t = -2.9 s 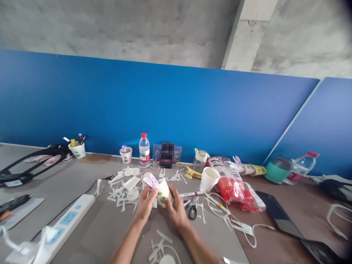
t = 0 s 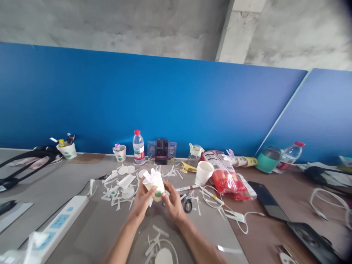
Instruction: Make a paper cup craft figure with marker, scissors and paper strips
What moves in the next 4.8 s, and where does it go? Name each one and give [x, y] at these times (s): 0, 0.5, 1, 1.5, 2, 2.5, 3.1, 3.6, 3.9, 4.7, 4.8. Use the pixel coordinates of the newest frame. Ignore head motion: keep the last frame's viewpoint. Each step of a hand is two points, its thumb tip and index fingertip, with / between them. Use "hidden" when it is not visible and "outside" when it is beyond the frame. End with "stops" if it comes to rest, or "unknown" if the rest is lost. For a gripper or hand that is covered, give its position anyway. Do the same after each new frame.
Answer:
paper cup figure with purple bunny ears: [157, 188] [145, 181] [144, 179] [153, 175] [155, 177] [164, 186] [168, 184] [168, 183] [165, 182] stops
cut paper piece with green logos: [127, 180] [127, 180] [127, 180] [127, 180] [127, 180] [127, 180] [129, 180] [141, 178] [152, 186] [160, 192] [160, 191]
left hand: [155, 185]/[151, 175] [138, 177]/[141, 174] [137, 177]/[137, 172] [145, 180]/[146, 179] [148, 181]/[149, 186] [152, 186]/[154, 188] [135, 184]/[130, 179] [135, 181]/[135, 182] [143, 180]/[143, 183] [161, 191]/[160, 189] [160, 189]/[158, 189]
right hand: [163, 192]/[162, 182] [182, 183]/[179, 178] [179, 184]/[176, 177] [184, 180]/[179, 177] [170, 192]/[164, 188] [168, 192]/[171, 176] [168, 190]/[173, 176] [168, 190]/[172, 176] [168, 189]/[170, 178] [170, 190]/[169, 182] [172, 189]/[170, 182]

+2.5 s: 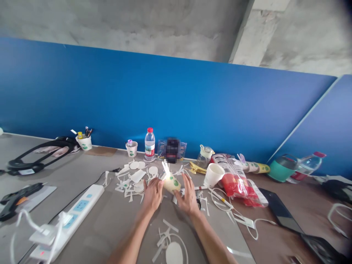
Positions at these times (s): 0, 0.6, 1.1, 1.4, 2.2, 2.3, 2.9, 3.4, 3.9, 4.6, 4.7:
paper cup figure with purple bunny ears: [172, 184] [177, 182] [176, 182] [173, 180] [175, 180] [174, 179] [178, 179] stops
cut paper piece with green logos: [137, 175] [140, 175] [152, 173] [162, 182] [171, 189] [170, 187] [167, 183] stops
black-handled scissors: [199, 202] [199, 202] [199, 202] [199, 202] [199, 202] [199, 202] [191, 199] [195, 209] [204, 214] [213, 207] [206, 201]
left hand: [163, 182]/[165, 185] [146, 179]/[141, 174] [147, 176]/[146, 177] [155, 176]/[155, 179] [173, 188]/[171, 186] [171, 186]/[169, 185] [167, 182]/[165, 179] stops
right hand: [177, 189]/[181, 174] [178, 188]/[183, 175] [178, 187]/[182, 175] [177, 187]/[179, 176] [180, 188]/[180, 180] [183, 187]/[181, 180] [191, 192]/[187, 190] [202, 213]/[199, 216] [209, 225]/[206, 213] [219, 215]/[213, 203] [211, 210]/[206, 198]

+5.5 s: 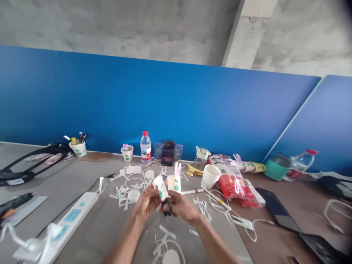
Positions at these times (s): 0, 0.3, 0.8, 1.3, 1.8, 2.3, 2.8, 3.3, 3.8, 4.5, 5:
cut paper piece with green logos: [161, 188] [156, 181] [166, 192] [174, 191] [170, 191] [157, 180] [160, 183] stops
black-handled scissors: [167, 204] [173, 200] [182, 188] [184, 188] [181, 189] [169, 197] stops
left hand: [159, 188]/[160, 182] [155, 182]/[152, 180] [164, 188]/[164, 183] [175, 195]/[172, 193] [174, 196]/[170, 194] [163, 185]/[161, 188] [165, 187]/[162, 190] [167, 187]/[163, 190] [168, 188]/[165, 188] stops
right hand: [162, 208]/[160, 200] [169, 204]/[167, 191] [177, 191]/[177, 182] [178, 189]/[180, 182] [178, 190]/[179, 182] [169, 203]/[167, 196] [169, 205]/[165, 198] [169, 204]/[166, 199] [169, 204]/[166, 198] [167, 201]/[166, 199] [168, 200]/[167, 197]

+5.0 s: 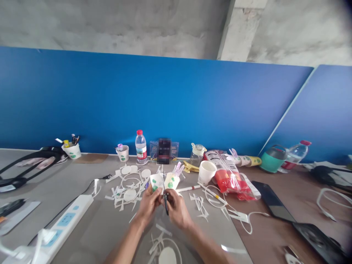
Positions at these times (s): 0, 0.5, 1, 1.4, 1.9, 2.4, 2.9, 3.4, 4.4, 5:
cut paper piece with green logos: [157, 183] [159, 184] [163, 186] [168, 190] [161, 188] [153, 185] [155, 185] [152, 184] [151, 184] [153, 180]
black-handled scissors: [166, 197] [167, 195] [172, 192] [179, 187] [177, 189] [165, 201] [165, 199] [165, 199] [170, 200] [170, 201]
left hand: [164, 188]/[162, 188] [166, 189]/[165, 187] [167, 192]/[164, 195] [171, 200]/[169, 200] [167, 191]/[166, 189] [159, 186]/[159, 189] [161, 187]/[161, 191] [159, 186]/[158, 189] [153, 182]/[152, 184] [148, 179]/[147, 181]
right hand: [164, 199]/[163, 196] [164, 195]/[164, 195] [168, 190]/[168, 190] [173, 186]/[176, 181] [171, 189]/[174, 184] [161, 201]/[160, 197] [162, 199]/[161, 195] [162, 201]/[161, 197] [170, 204]/[168, 202] [169, 205]/[166, 203]

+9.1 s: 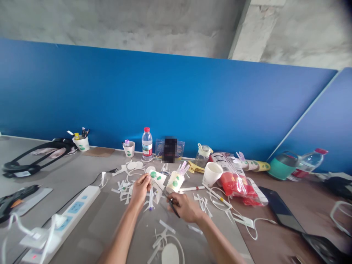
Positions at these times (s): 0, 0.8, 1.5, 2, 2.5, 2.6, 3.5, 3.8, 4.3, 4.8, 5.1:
cut paper piece with green logos: hidden [157, 178] [161, 176] [162, 176] [162, 178] [162, 178] [161, 177] [164, 181] [164, 181] [164, 180] [160, 177]
black-handled scissors: [170, 201] [171, 201] [172, 199] [173, 196] [175, 197] [174, 197] [170, 197] [174, 197] [174, 196] stops
right hand: [171, 207]/[167, 204] [170, 207]/[167, 204] [169, 205]/[167, 200] [169, 199]/[168, 197] [171, 198]/[169, 197] [171, 198]/[169, 197] [169, 198]/[166, 196] [169, 195]/[168, 197] [169, 194]/[169, 196] [169, 195]/[169, 195] [171, 195]/[170, 194]

